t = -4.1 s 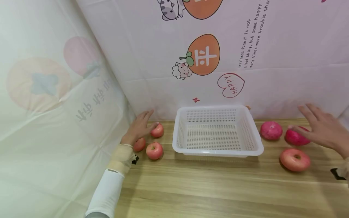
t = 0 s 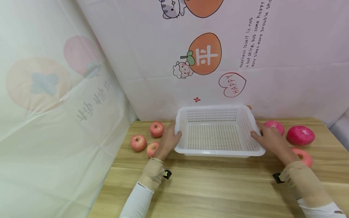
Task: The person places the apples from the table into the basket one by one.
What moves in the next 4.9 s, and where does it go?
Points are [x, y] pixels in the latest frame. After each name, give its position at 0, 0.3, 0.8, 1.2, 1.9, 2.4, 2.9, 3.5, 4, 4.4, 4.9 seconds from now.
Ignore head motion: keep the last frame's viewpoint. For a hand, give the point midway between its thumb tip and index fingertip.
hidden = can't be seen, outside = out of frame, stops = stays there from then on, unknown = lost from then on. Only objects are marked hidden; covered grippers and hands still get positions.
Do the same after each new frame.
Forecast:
white plastic basket: [218, 133] [218, 132] [218, 135] [219, 137] [219, 140] [219, 141] [219, 144] stops
left hand: [183, 127] [184, 127] [183, 129] [182, 130] [182, 134] [181, 135] stops
right hand: [257, 126] [257, 127] [257, 129] [258, 132] [260, 136] [260, 137] [261, 139] [260, 139] [259, 139] [267, 139] [275, 140]

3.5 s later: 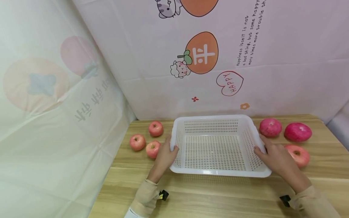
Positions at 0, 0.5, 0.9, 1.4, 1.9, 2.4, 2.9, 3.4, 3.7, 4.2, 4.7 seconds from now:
red apple: [296, 156] [296, 156] [296, 156] [296, 156] [296, 156] [290, 154] [289, 154] [289, 154] [289, 154] [288, 154] [286, 149]
right hand: [260, 140] [258, 140] [267, 140] [275, 141] [283, 145] [287, 150] [289, 152] [289, 153] [288, 153] [288, 152] [285, 148]

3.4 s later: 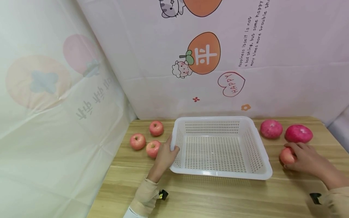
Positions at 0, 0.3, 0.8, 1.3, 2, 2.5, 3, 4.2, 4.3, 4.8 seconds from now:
red apple: [291, 157] [291, 157] [290, 156] [288, 152] [283, 143] [279, 138] [272, 133] [257, 125] [255, 125] [245, 123]
right hand: [290, 155] [289, 155] [289, 155] [286, 150] [283, 143] [278, 137] [271, 132] [256, 125] [254, 125] [244, 123]

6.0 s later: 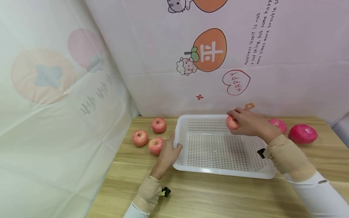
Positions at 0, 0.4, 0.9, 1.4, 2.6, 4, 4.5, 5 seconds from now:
red apple: [234, 122] [228, 123] [221, 125] [215, 126] [204, 129] [194, 131] [193, 133] [193, 136]
right hand: [232, 123] [227, 124] [221, 126] [215, 127] [204, 129] [194, 132] [193, 134] [193, 136]

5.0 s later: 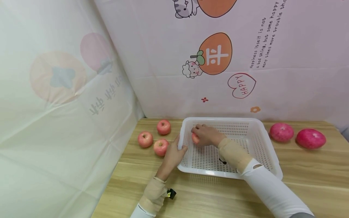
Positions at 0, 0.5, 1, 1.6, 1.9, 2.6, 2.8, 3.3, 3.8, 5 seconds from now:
right hand: [198, 138] [197, 138] [197, 138] [196, 138] [197, 138] [199, 137] [200, 137] [202, 136] [205, 137] [221, 134]

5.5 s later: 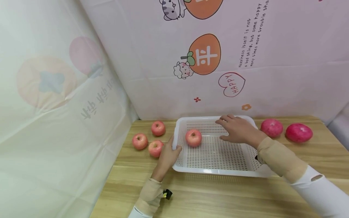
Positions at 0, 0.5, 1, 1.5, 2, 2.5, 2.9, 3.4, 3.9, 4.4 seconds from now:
right hand: [222, 131] [229, 130] [235, 127] [242, 125] [249, 121] [255, 120] [260, 120] [265, 121] [268, 123] [267, 124]

